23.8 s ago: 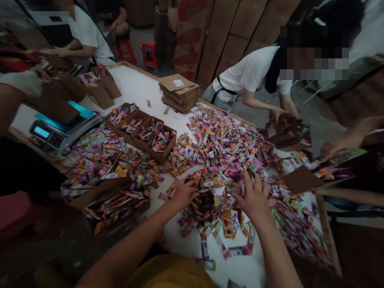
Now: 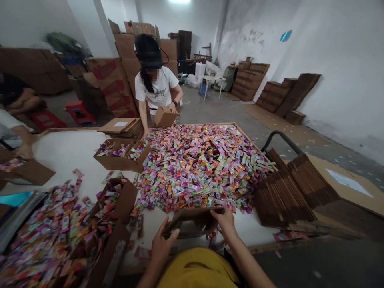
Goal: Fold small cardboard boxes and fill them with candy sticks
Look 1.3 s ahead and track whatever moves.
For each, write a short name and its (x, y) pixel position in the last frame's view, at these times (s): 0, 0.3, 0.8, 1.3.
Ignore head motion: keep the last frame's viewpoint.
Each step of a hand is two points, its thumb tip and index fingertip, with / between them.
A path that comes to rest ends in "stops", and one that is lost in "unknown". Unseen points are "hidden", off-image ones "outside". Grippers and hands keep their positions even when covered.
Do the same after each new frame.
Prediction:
small brown folding cardboard box: (194, 222) (187, 224) (187, 230) (185, 237)
left hand: (176, 227)/(169, 217) (174, 232)/(169, 214) (175, 227)/(169, 217) (179, 231)/(184, 226)
right hand: (211, 211)/(213, 209) (200, 217)/(203, 207) (197, 229)/(198, 216) (196, 237)/(190, 232)

